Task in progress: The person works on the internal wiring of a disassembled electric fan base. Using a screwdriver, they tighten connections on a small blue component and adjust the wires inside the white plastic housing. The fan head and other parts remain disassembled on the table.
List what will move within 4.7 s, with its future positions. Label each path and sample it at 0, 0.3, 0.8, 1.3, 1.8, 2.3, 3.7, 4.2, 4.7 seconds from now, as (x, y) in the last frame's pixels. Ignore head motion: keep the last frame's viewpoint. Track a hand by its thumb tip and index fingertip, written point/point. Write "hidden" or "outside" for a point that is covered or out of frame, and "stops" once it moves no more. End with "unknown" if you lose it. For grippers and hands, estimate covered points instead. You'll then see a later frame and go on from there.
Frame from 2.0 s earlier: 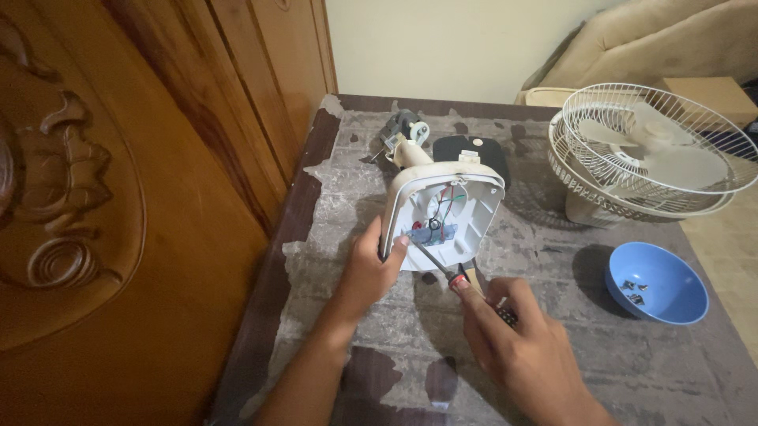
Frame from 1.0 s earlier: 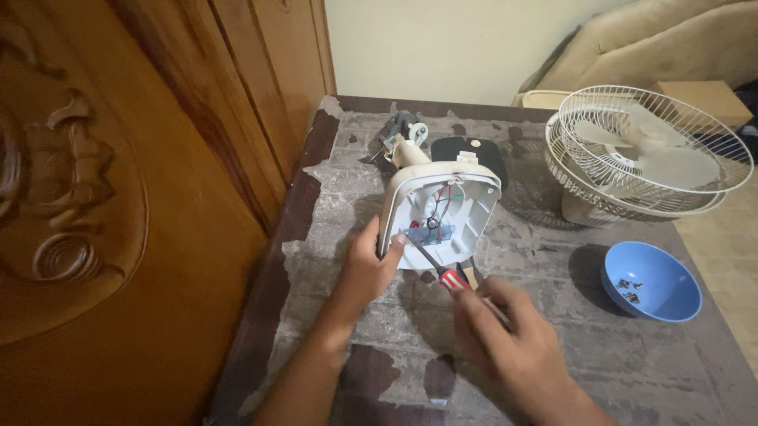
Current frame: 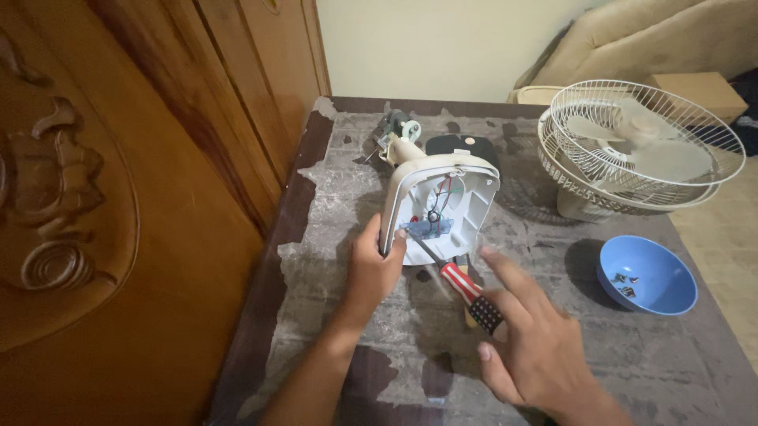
left hand: (404, 231)/(403, 226) (405, 233)/(401, 227) (408, 243)/(405, 227) (406, 248)/(402, 226) (411, 249)/(382, 195) (423, 262)/(384, 191) stops
right hand: (487, 340)/(490, 297) (473, 325)/(490, 277) (477, 321)/(491, 278) (486, 320)/(507, 291) (489, 317)/(502, 281) (478, 313)/(496, 274) (474, 322)/(484, 286) (468, 332)/(473, 284) (475, 330)/(477, 283)

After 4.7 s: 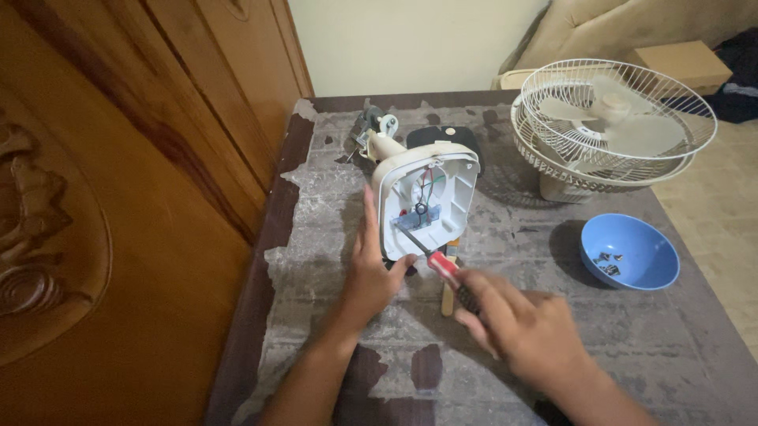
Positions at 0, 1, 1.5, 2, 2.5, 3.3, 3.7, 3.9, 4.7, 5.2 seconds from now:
screwdriver with American flag handle: (445, 267) (446, 264) (449, 260) (448, 262) (447, 264) (504, 289) (476, 295) (464, 298) (493, 300) (484, 289)
left hand: (416, 257)/(366, 191) (415, 255)/(366, 189) (414, 255)/(367, 189) (413, 252)/(365, 189) (411, 255)/(363, 191) (394, 246)/(358, 189) (391, 240)/(353, 191) (388, 241)/(347, 201) (480, 318)/(481, 295) (558, 285)/(560, 271)
right hand: (467, 318)/(466, 272) (477, 323)/(473, 279) (479, 309)/(471, 267) (480, 316)/(476, 271) (468, 309)/(468, 264) (546, 307)/(528, 273) (523, 319)/(494, 280) (504, 326)/(475, 288) (534, 317)/(515, 287) (614, 266)/(609, 245)

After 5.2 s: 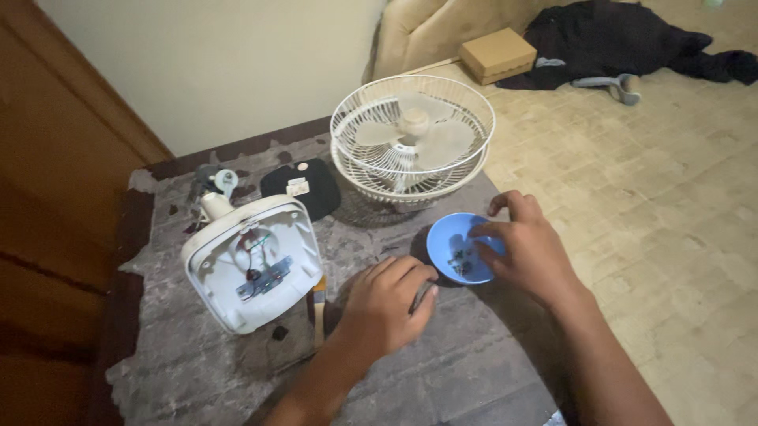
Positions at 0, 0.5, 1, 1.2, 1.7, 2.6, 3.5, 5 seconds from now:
white plastic fan base: (253, 260) (253, 260) (253, 260) (253, 260) (253, 260) (253, 260) (273, 258) (280, 255)
small metal screw: hidden (475, 244) (409, 282) (397, 291) (356, 297) hidden hidden (309, 258)
left hand: (433, 293)/(431, 279) (436, 289)/(435, 280) (405, 283)/(402, 274) (395, 300)/(395, 288) (350, 298)/(350, 288) (327, 301)/(323, 289) (295, 289)/(224, 262) (297, 285)/(251, 272)
right hand: (481, 253)/(472, 235) (482, 253)/(480, 242) (422, 286)/(416, 276) (404, 296)/(405, 286) (368, 305)/(362, 292) (371, 281)/(367, 277) (360, 291)/(351, 284) (323, 267)/(310, 258)

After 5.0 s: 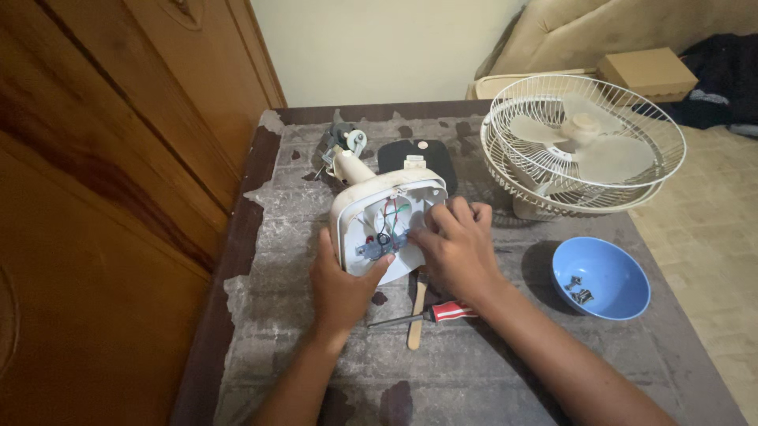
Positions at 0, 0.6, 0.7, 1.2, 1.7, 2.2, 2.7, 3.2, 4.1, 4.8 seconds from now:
right hand: (418, 249)/(409, 236) (427, 256)/(412, 237) (426, 252)/(412, 237) (424, 243)/(413, 236) (418, 247)/(412, 231) (418, 254)/(409, 236) (417, 250)/(417, 241) (416, 249)/(411, 236) (428, 253)/(417, 235) (466, 335)/(438, 302)

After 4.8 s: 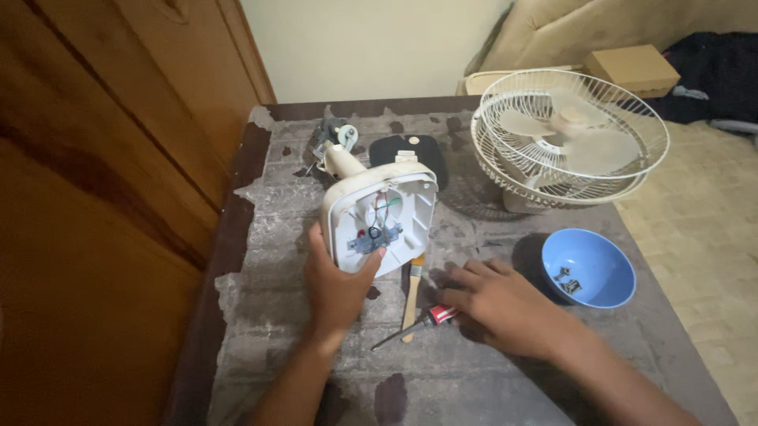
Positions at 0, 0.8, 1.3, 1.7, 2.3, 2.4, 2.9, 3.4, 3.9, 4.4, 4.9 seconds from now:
screwdriver with American flag handle: (438, 314) (491, 266) (469, 268) (465, 265) (453, 272) (451, 271) (452, 267) stops
right hand: (460, 327)/(431, 295) (515, 302)/(498, 260) (485, 301)/(469, 262) (480, 297)/(464, 259) (464, 323)/(474, 282) (482, 325)/(494, 306) (484, 313)/(481, 267) (494, 309)/(498, 259) (486, 305)/(495, 259) (477, 311)/(495, 284) (487, 299)/(479, 265)

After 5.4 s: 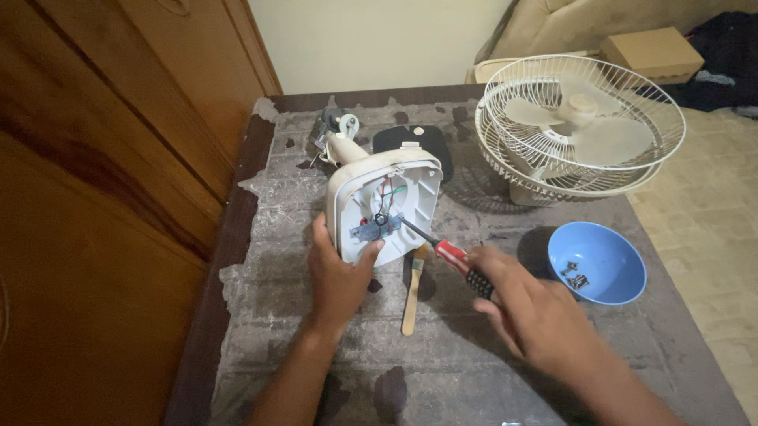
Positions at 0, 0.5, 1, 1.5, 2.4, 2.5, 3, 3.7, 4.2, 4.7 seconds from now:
right hand: (485, 309)/(485, 263) (508, 286)/(503, 254) (507, 304)/(507, 261) (493, 301)/(496, 262) (483, 310)/(482, 269) (484, 292)/(484, 257) (483, 297)/(489, 257) (468, 305)/(469, 259) (474, 296)/(475, 262) (478, 287)/(474, 258)

